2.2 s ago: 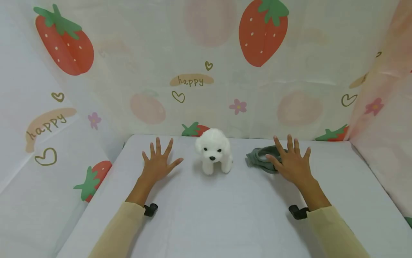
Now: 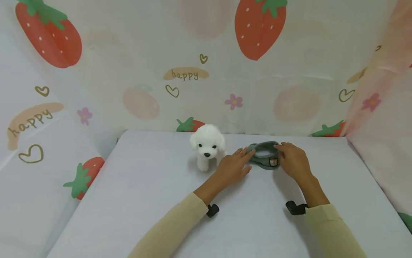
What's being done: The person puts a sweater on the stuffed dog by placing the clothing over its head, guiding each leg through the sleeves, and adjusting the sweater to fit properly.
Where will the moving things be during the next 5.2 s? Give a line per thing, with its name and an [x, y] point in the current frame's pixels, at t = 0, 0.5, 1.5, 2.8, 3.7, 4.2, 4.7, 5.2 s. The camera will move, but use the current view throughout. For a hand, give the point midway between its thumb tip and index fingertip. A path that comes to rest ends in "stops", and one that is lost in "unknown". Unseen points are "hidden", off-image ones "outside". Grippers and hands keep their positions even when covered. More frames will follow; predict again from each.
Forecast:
small green sweater: [264, 156] [264, 156] [268, 154] [212, 133] [211, 135] stops
left hand: [248, 157] [248, 155] [249, 147] [194, 124] [185, 122] [187, 137] stops
right hand: [270, 148] [271, 150] [274, 146] [222, 123] [238, 127] [224, 146] [220, 147] [218, 150]

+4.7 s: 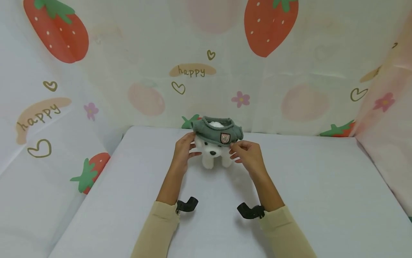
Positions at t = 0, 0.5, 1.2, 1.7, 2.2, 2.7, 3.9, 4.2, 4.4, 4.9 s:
white stuffed dog: [215, 151] [215, 151] [215, 151] [215, 151] [215, 151] [215, 151] [215, 151] [215, 151] [215, 151] [212, 143]
small green sweater: [217, 133] [216, 135] [217, 138] [219, 141] [218, 142] [217, 146] [217, 147] [217, 147] [218, 148] [216, 150]
left hand: [196, 134] [196, 135] [195, 141] [197, 144] [203, 145] [201, 149] [189, 129] [202, 127] [208, 129] [207, 130]
right hand: [226, 145] [224, 149] [225, 153] [226, 157] [221, 155] [224, 158] [242, 140] [234, 126] [222, 130] [221, 132]

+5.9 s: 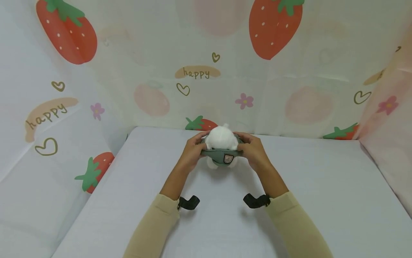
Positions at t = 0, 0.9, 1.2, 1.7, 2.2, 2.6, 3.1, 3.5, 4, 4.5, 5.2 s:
white stuffed dog: [221, 143] [219, 142] [219, 142] [219, 143] [219, 144] [220, 145] [220, 145] [220, 145] [220, 145] [222, 146] [234, 163]
small green sweater: [221, 156] [217, 151] [217, 151] [218, 157] [219, 159] [219, 156] [219, 156] [220, 157] [220, 158] [222, 159] [235, 167]
left hand: [206, 139] [210, 152] [216, 160] [217, 169] [216, 168] [202, 148] [203, 137] [203, 139] [203, 138] [210, 145] [219, 153]
right hand: [230, 140] [217, 130] [217, 130] [219, 129] [220, 129] [232, 126] [232, 134] [233, 138] [235, 139] [228, 142] [238, 150]

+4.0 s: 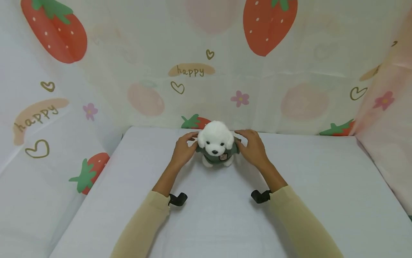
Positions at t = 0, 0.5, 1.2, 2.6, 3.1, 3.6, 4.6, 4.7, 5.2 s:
white stuffed dog: [216, 144] [218, 145] [230, 162] [237, 178] stops
small green sweater: [216, 157] [218, 158] [231, 166] [235, 160] [228, 159] stops
left hand: [199, 137] [205, 144] [214, 152] [218, 164] [215, 168] [215, 161] [216, 164] [216, 163] [220, 166]
right hand: [231, 137] [224, 141] [234, 148] [228, 156] [224, 155] [222, 155] [224, 159] stops

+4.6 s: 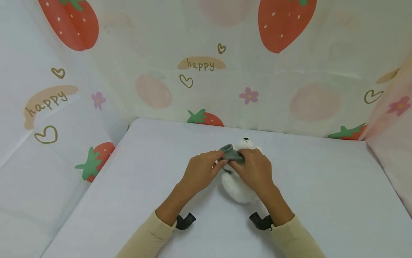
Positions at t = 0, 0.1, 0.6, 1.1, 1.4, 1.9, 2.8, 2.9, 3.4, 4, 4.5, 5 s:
small green sweater: [232, 155] [232, 155] [235, 155] [237, 156] [237, 158] [237, 161] [237, 163] [237, 163] [234, 164] [237, 157] [234, 158] [239, 157]
left hand: [222, 161] [222, 160] [225, 163] [228, 166] [220, 151] [224, 153] [224, 157] [224, 157] [221, 158] [227, 161] [238, 154] [236, 152]
right hand: [229, 156] [228, 158] [231, 158] [235, 155] [236, 155] [227, 154] [229, 156] [230, 157] [226, 157] [241, 160] [237, 155] [236, 149]

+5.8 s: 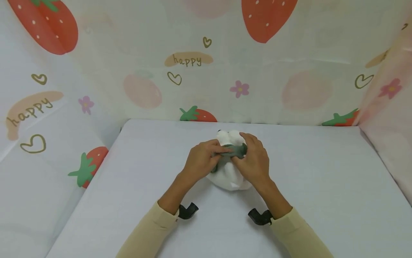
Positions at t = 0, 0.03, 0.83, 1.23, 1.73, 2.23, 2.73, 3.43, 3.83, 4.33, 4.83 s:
white stuffed dog: [229, 168] [229, 168] [231, 167] [233, 166] [233, 166] [234, 166] [240, 165] [238, 164] [246, 167] stops
small green sweater: [231, 152] [231, 152] [235, 151] [235, 155] [235, 157] [234, 155] [239, 156] [236, 157] [245, 158] [243, 162] [246, 159]
left hand: [222, 151] [222, 152] [226, 154] [226, 154] [227, 155] [225, 156] [231, 156] [221, 149] [226, 152] stops
right hand: [232, 143] [232, 143] [234, 147] [239, 148] [237, 152] [238, 153] [247, 151] [252, 146] [251, 149] [251, 154] [250, 154]

